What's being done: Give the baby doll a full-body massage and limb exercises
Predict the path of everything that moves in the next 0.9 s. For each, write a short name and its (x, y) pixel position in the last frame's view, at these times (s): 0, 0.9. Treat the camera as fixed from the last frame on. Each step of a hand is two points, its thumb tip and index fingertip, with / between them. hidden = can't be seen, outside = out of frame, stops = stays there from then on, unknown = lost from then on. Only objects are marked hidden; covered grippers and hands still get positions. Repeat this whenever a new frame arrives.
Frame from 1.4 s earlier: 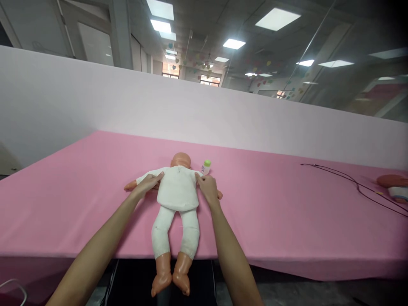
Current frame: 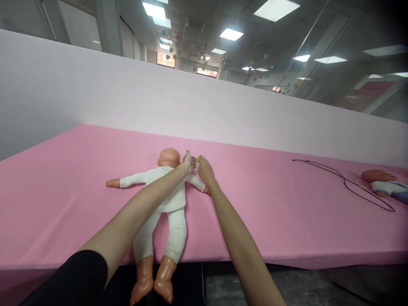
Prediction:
left hand: (190, 150)/(197, 154) (164, 149)/(174, 149)
right hand: (201, 164)/(196, 157) (161, 162)/(164, 150)

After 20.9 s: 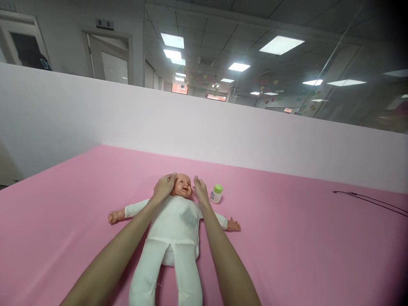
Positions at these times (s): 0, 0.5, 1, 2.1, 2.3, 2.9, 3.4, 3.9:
left hand: (177, 171)/(178, 177) (178, 176)/(177, 177) (176, 175)/(176, 181) (176, 174)/(173, 184) (177, 174)/(175, 182) (175, 194)/(179, 176) (177, 196)/(180, 179) (177, 197)/(179, 178)

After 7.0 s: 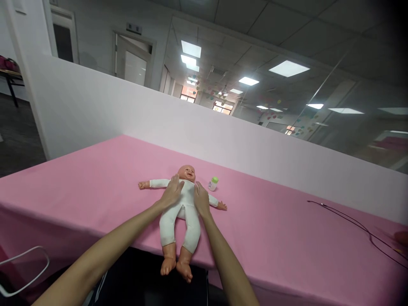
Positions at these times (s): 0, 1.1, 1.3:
left hand: (183, 181)/(183, 177) (173, 190)/(168, 182) (164, 189)/(160, 181)
right hand: (195, 184)/(193, 181) (199, 198)/(202, 195) (211, 199)/(213, 197)

